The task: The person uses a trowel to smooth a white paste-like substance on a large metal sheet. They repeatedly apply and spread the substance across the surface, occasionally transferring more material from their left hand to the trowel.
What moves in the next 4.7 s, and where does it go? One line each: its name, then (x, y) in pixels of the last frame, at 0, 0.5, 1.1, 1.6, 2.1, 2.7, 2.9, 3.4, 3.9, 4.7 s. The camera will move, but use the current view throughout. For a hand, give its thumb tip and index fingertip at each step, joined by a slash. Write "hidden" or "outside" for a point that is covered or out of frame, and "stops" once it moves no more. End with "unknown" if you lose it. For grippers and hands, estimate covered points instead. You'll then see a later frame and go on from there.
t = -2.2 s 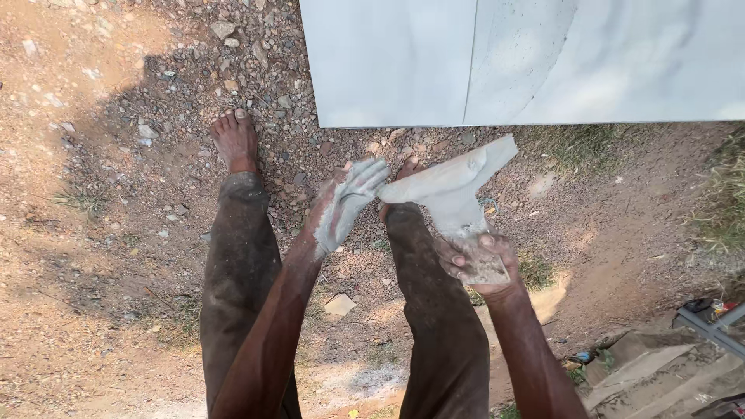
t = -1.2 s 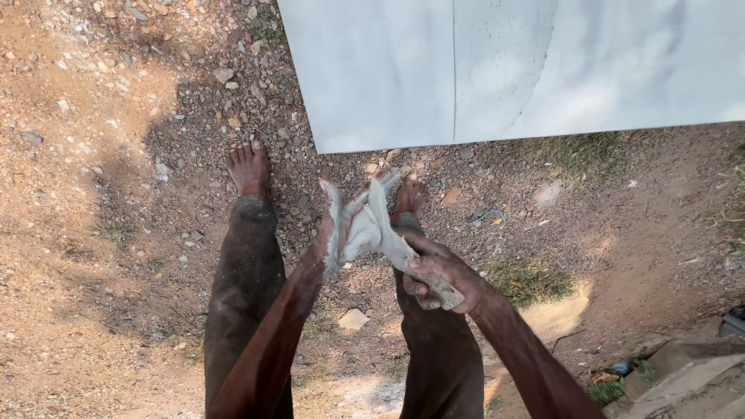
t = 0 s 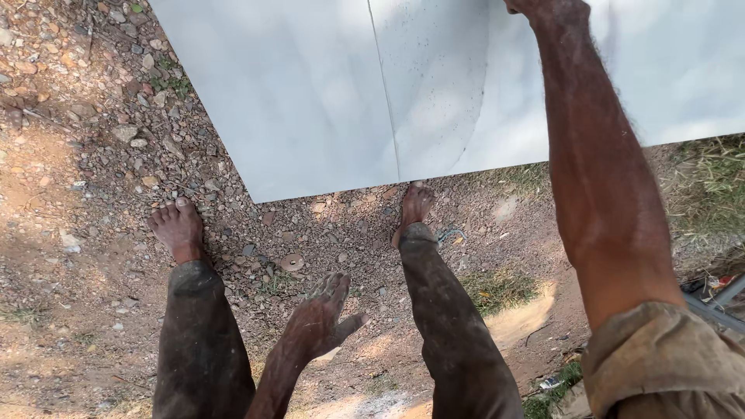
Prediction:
T-shaped putty trowel: hidden hidden (502, 114) (423, 217) (279, 324) (427, 105) outside hidden hidden (428, 225)
left hand: (362, 316)/(340, 277) (363, 315)/(342, 275) (357, 326)/(338, 284) (341, 310)/(323, 275) (235, 277)/(281, 244) (268, 251)/(298, 228) (273, 254)/(299, 232) (270, 248)/(299, 228) (266, 248)/(295, 228) (282, 276)/(303, 250)

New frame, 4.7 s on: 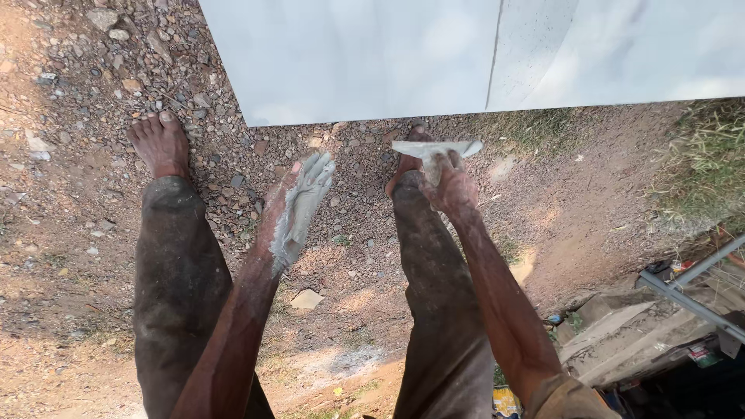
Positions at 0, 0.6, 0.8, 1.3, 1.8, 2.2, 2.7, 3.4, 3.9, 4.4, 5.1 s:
T-shaped putty trowel: (435, 157) (332, 200) (264, 212) (324, 161) (306, 204) (398, 61) outside outside (268, 181) outside outside
left hand: (292, 168)/(311, 154) (247, 149)/(301, 123) (153, 161)/(211, 112) (163, 165)/(242, 113) (232, 129)/(285, 119) (205, 114)/(260, 107) (208, 108)/(257, 100) (203, 108)/(255, 100) (163, 116)/(237, 92) (144, 103)/(218, 81) (142, 91)/(214, 68)
right hand: (426, 171)/(445, 139) (343, 255)/(348, 189) (292, 266)/(277, 210) (369, 199)/(334, 174) (344, 255)/(332, 206) (415, 102)/(411, 67) outside outside (271, 243)/(270, 183) outside outside

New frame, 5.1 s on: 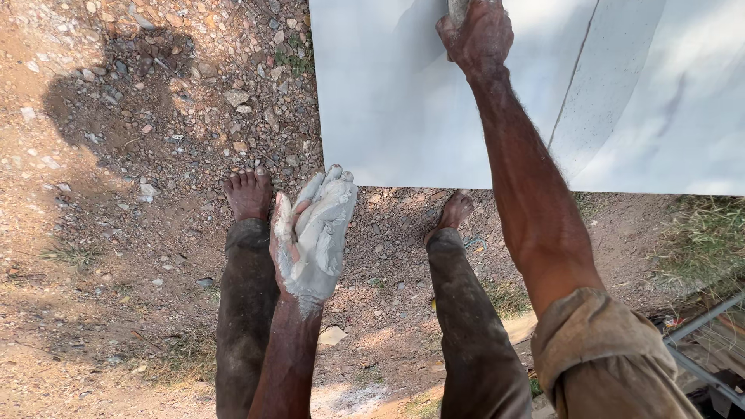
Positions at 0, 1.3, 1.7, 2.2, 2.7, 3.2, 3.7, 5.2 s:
T-shaped putty trowel: (458, 9) (351, 255) (339, 27) outside (571, 36) (641, 278) outside (680, 304)
left hand: (274, 199)/(320, 174) (236, 227)/(289, 179) (237, 203)/(289, 173) (235, 199)/(288, 169) (232, 212)/(291, 173) (572, 352)/(655, 260) unknown
right hand: (448, 19)/(471, 4) (364, 301)/(355, 254) (360, 88)/(357, 22) (337, 37)/outside (566, 97)/(568, 46) (671, 321)/(628, 272) outside (670, 350)/(700, 296)

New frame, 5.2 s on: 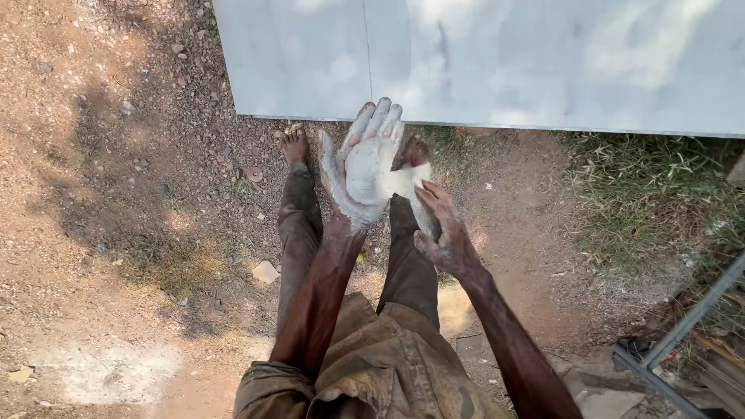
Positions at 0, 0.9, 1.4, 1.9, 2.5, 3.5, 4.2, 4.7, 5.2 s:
T-shaped putty trowel: (413, 190) outside hidden hidden (417, 17) (330, 145) outside outside (455, 3)
left hand: (323, 130)/(373, 102) (300, 132)/(324, 135) (286, 138)/(312, 144) (286, 132)/(309, 138) (276, 134)/(301, 139) (260, 130)/(297, 131) (292, 142)/(305, 150) (280, 116)/(300, 119) (270, 97)/(292, 101)
right hand: (413, 229)/(421, 182) (416, 13)/outside unknown

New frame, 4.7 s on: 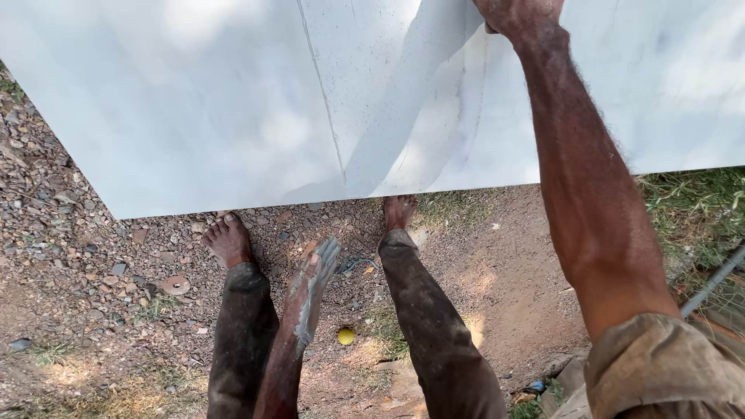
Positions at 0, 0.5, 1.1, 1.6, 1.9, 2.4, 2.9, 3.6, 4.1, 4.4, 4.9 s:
T-shaped putty trowel: (489, 27) (482, 60) (475, 97) (406, 200) (351, 267) (361, 290) outside (375, 29) (377, 48) (378, 59) (390, 221)
left hand: (299, 247)/(312, 229) (280, 227)/(298, 211) (290, 253)/(306, 237) (280, 267)/(301, 252) (278, 263)/(305, 251) (228, 273)/(279, 232) (249, 247)/(293, 219) (247, 240)/(294, 213) (244, 244)/(289, 216) (242, 256)/(281, 227) (258, 264)/(288, 238)

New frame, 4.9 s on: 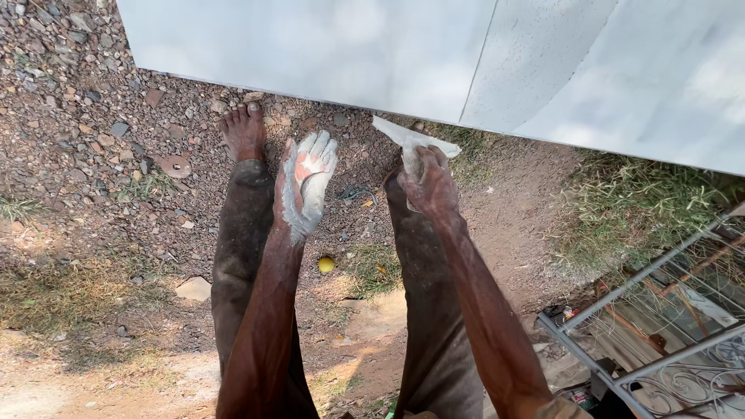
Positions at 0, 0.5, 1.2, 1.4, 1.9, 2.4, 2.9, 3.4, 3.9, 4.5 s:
T-shaped putty trowel: (414, 147) (482, 192) (538, 197) (579, 230) outside outside outside (566, 69) (484, 144) (461, 195)
left hand: (289, 143)/(316, 132) (370, 135)/(421, 122) (536, 102)/(616, 125) (516, 114)/(549, 135) (342, 195)/(353, 190) (338, 197)/(348, 195) (340, 193)/(348, 189) (341, 187)/(349, 183) (382, 159)/(387, 159) (425, 119)/(460, 104)
right hand: (402, 176)/(422, 145) (470, 252)/(479, 192) (570, 225)/(529, 188) (631, 244)/(571, 227) outside outside outside (533, 115)/(575, 67) (455, 172)/(494, 144) (452, 240)/(475, 197)

